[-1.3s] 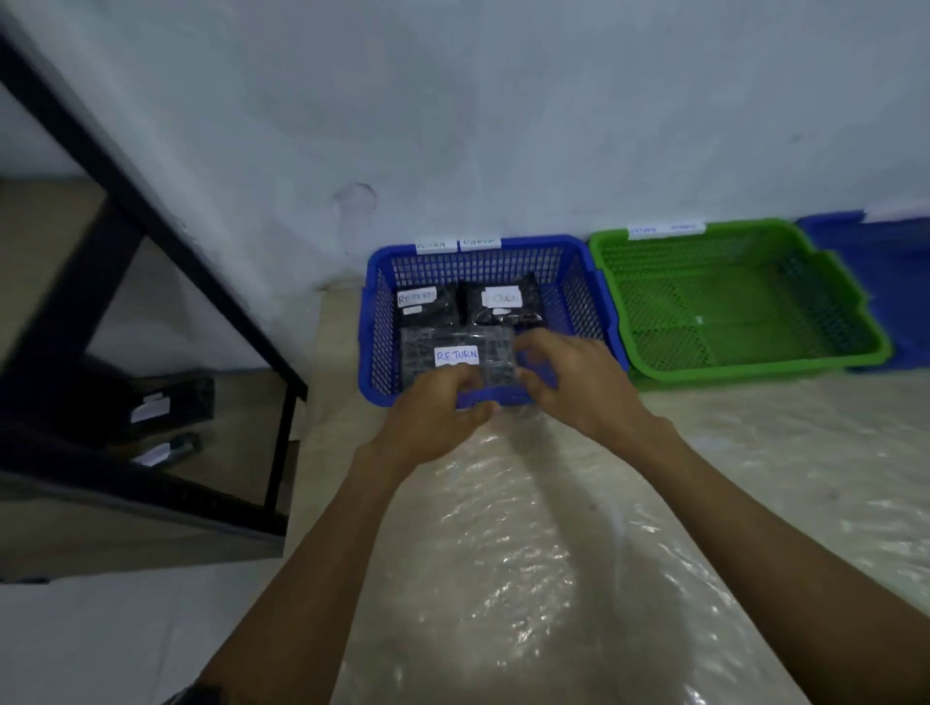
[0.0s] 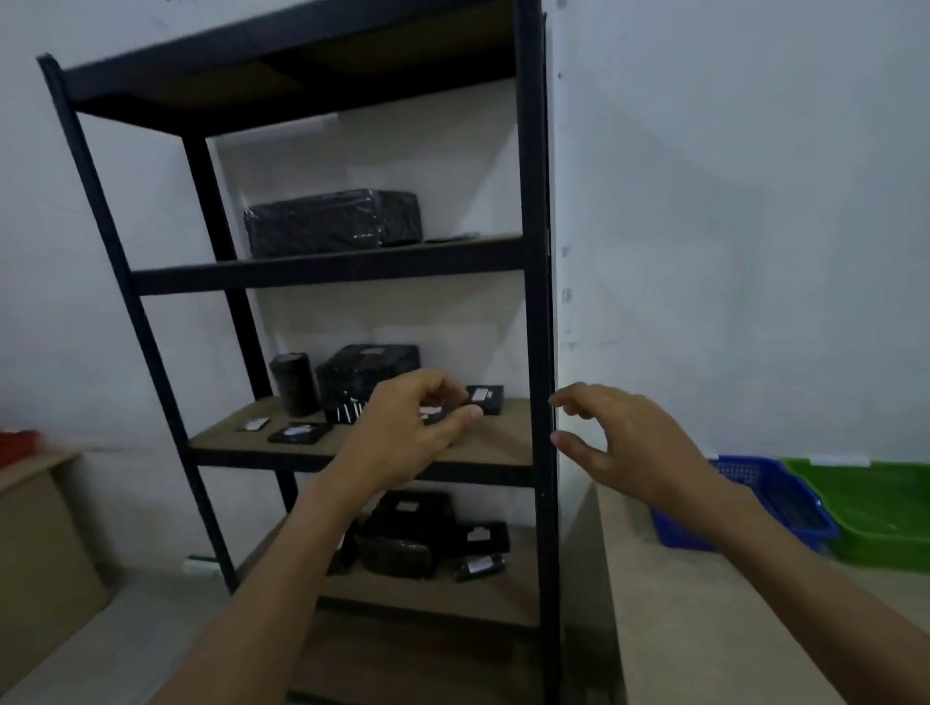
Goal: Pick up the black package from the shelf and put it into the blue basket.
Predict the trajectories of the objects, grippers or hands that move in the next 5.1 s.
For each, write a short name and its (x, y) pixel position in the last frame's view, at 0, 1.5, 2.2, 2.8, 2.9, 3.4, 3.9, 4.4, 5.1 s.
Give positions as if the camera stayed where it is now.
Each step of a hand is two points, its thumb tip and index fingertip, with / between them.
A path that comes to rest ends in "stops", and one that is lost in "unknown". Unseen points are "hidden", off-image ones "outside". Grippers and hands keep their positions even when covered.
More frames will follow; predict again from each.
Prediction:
small square black package with RETURN label: (452, 237) (452, 237) (454, 243) (454, 217) (454, 214) (450, 215) (453, 209) (474, 273) (597, 560)
left hand: (478, 409)/(470, 401) (411, 251)/(400, 250) (412, 251)/(400, 251) (412, 251)/(398, 253) (413, 251)/(398, 253) (413, 251)/(398, 253) (410, 262)/(398, 251) (427, 348)/(425, 337) (513, 606)/(511, 608)
right hand: (549, 436)/(548, 397) (423, 239)/(431, 223) (435, 232)/(441, 241) (442, 228)/(451, 222) (448, 224)/(454, 212) (450, 228)/(454, 212) (449, 223)/(457, 205) (483, 283)/(495, 266) (619, 596)/(640, 570)

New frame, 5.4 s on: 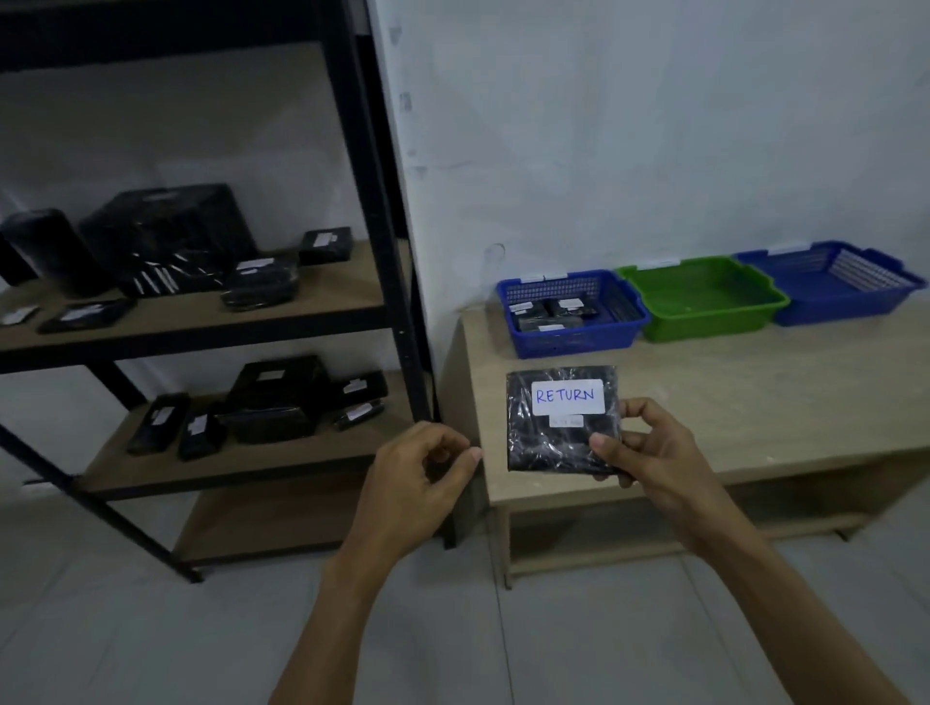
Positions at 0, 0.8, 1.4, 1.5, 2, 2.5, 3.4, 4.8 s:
small square black package with RETURN label: (562, 419) (650, 325) (630, 297) (623, 299) (608, 314) (598, 332) stops
left hand: (478, 450)/(471, 455) (602, 335)/(593, 340) (590, 319)/(584, 321) (589, 320)/(584, 322) (591, 327)/(584, 331) (592, 328)/(583, 331) (595, 327)/(581, 334) (567, 315)/(559, 319)
right hand: (588, 439)/(607, 418) (671, 329)/(675, 319) (643, 297)/(649, 290) (635, 296)/(640, 292) (617, 309)/(622, 306) (617, 325)/(615, 328) (589, 319)/(601, 333) (604, 325)/(602, 308)

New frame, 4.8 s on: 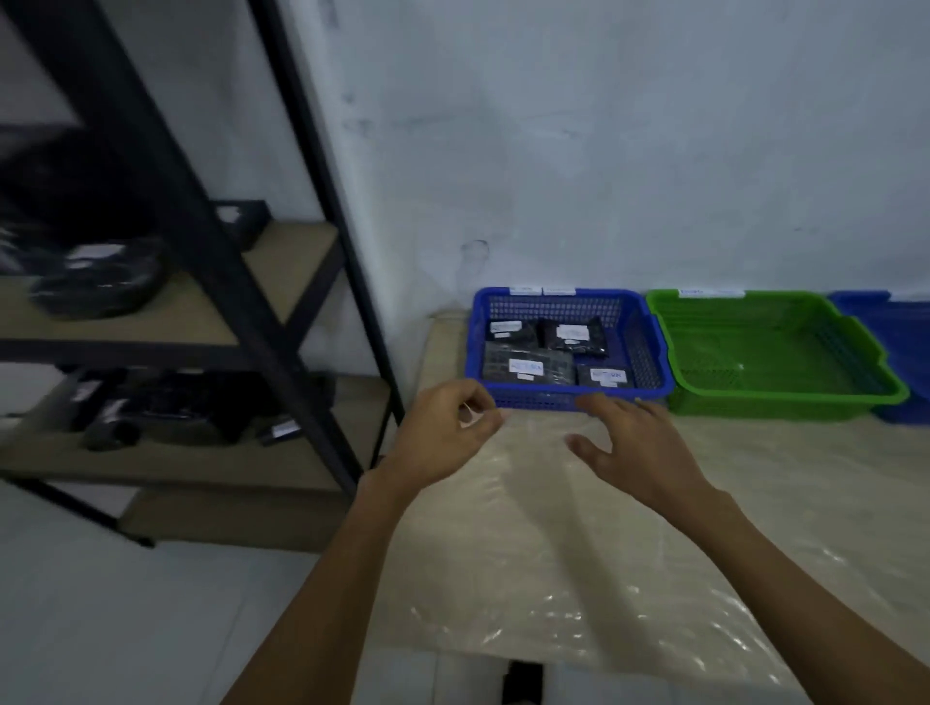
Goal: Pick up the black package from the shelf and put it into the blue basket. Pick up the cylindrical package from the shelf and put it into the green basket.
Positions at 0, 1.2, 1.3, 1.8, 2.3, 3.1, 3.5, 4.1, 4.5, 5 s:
left hand: (504, 413)/(491, 417) outside outside outside outside outside outside outside outside outside
right hand: (566, 435)/(575, 400) outside outside outside outside outside outside outside outside outside

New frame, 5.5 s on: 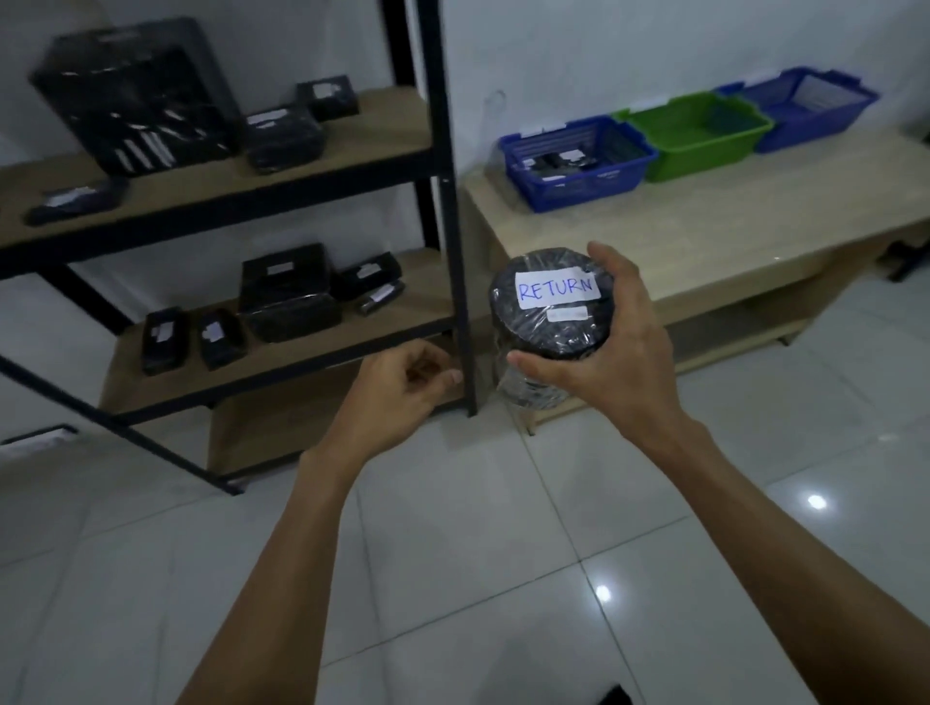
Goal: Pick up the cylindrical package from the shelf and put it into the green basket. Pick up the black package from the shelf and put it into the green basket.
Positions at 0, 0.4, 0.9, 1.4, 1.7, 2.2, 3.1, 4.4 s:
black cylindrical package with RETURN label: (549, 320) (727, 242) (795, 142) (804, 79) (754, 60) (663, 89) (652, 90) (821, 16)
left hand: (459, 373)/(455, 365) (637, 284)/(622, 277) (712, 180)/(698, 172) (735, 138)/(718, 133) (697, 130)/(677, 122) (641, 138)/(618, 121) (641, 141)/(619, 123) (718, 127)/(688, 125)
right hand: (512, 361)/(590, 247) (705, 267)/(766, 177) (777, 157)/(833, 92) (792, 93)/(816, 45) (746, 72)/(760, 32) (655, 99)/(664, 76) (643, 109)/(652, 84) (754, 123)/(741, 107)

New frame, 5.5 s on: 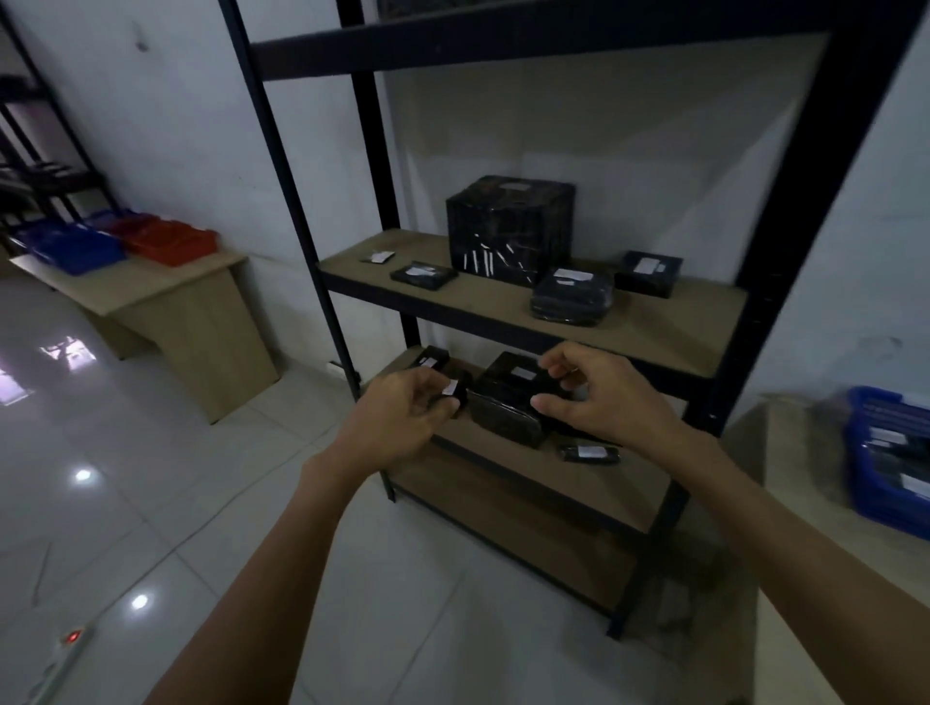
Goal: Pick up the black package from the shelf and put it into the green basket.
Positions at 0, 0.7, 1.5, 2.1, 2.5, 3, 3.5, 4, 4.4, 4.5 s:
flat rectangular black package with RETURN label: (424, 273) (424, 273) (423, 273) (406, 274) (400, 264) (383, 267) (389, 331) (427, 478) outside outside
left hand: (455, 397)/(453, 384) (370, 299)/(373, 295) (420, 271)/(406, 280) (405, 278)/(416, 254) (404, 274)/(396, 275) (380, 278)/(391, 253) (385, 320)/(388, 305) (431, 449)/(430, 430) (655, 661)/(658, 629) outside
right hand: (530, 400)/(536, 365) (407, 303)/(415, 288) (429, 296)/(446, 299) (428, 295)/(445, 298) (429, 296)/(449, 296) (428, 336)/(443, 312) (444, 425)/(473, 391) (503, 639)/(556, 597) outside outside

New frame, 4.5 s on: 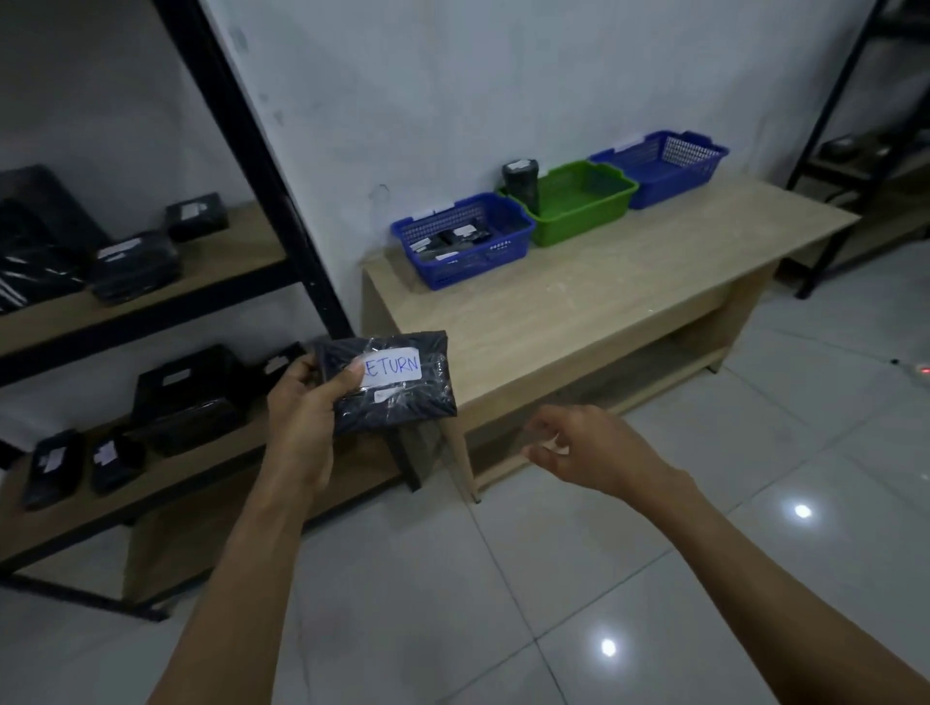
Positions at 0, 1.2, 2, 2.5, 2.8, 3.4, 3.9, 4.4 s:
flat rectangular black package with RETURN label: (387, 379) (584, 183) (567, 195) (566, 198) (554, 200) (560, 188) (560, 196) (560, 196)
left hand: (365, 369)/(354, 353) (570, 178)/(563, 181) (555, 190)/(551, 199) (578, 204)/(562, 199) (563, 206)/(551, 202) (573, 194)/(563, 192) (606, 166)/(594, 167) (607, 208)/(586, 206)
right hand: (523, 448)/(527, 426) (642, 202)/(639, 199) (615, 211)/(609, 206) (613, 213)/(610, 209) (613, 211)/(610, 209) (616, 215)/(612, 210) (632, 193)/(622, 185) (632, 211)/(611, 198)

